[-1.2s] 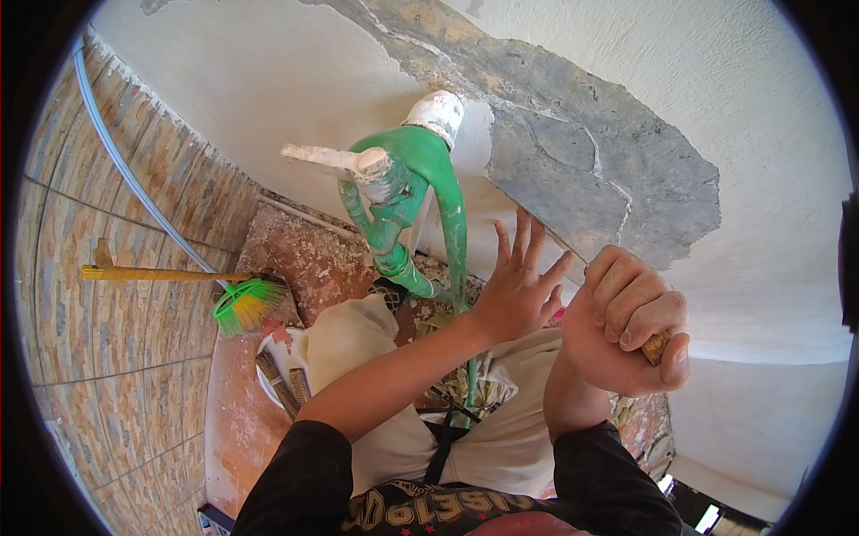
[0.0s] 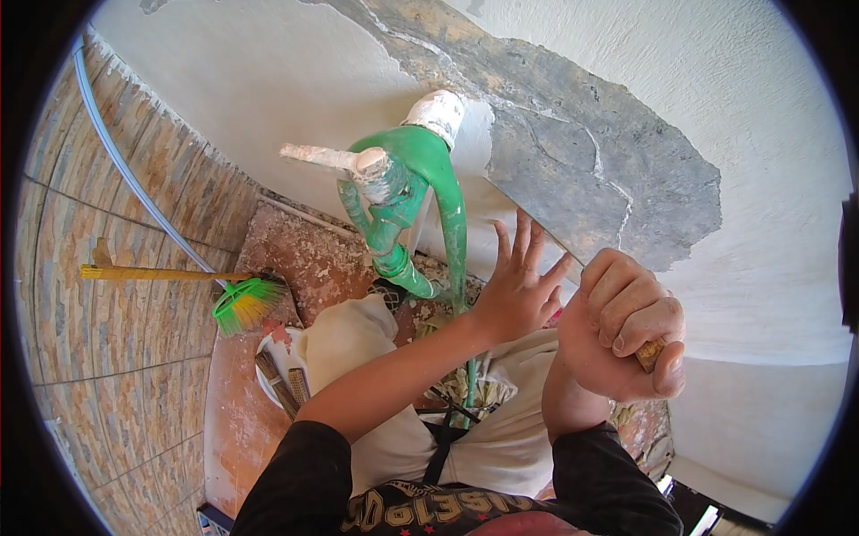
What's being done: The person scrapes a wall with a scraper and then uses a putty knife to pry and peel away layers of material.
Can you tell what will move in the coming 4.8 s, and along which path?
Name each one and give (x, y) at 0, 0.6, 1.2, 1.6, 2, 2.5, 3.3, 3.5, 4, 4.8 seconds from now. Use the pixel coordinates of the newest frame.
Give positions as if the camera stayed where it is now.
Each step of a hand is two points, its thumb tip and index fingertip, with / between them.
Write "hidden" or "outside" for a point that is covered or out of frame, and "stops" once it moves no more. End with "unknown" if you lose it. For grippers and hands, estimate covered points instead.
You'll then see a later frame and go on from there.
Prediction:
right hand: (679, 356)/(618, 348) (674, 360)/(613, 351) (673, 362)/(610, 351) (672, 364)/(609, 352) (672, 363)/(609, 352) (670, 364)/(608, 352) (672, 365)/(608, 350) (671, 366)/(607, 350) stops

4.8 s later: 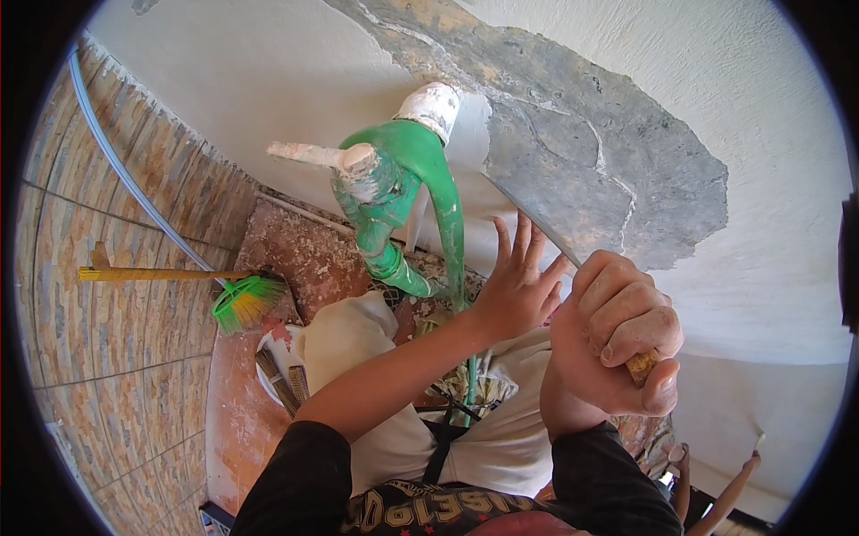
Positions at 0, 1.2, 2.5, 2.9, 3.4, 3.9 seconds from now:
metal scraper with wooden handle: (565, 252) (563, 252) (572, 249) (578, 253) (579, 265) (586, 260)
right hand: (670, 378)/(605, 357) (664, 385)/(601, 362) (692, 348)/(628, 348) (697, 353)/(632, 354) (665, 412)/(610, 374) (684, 368)/(645, 359)

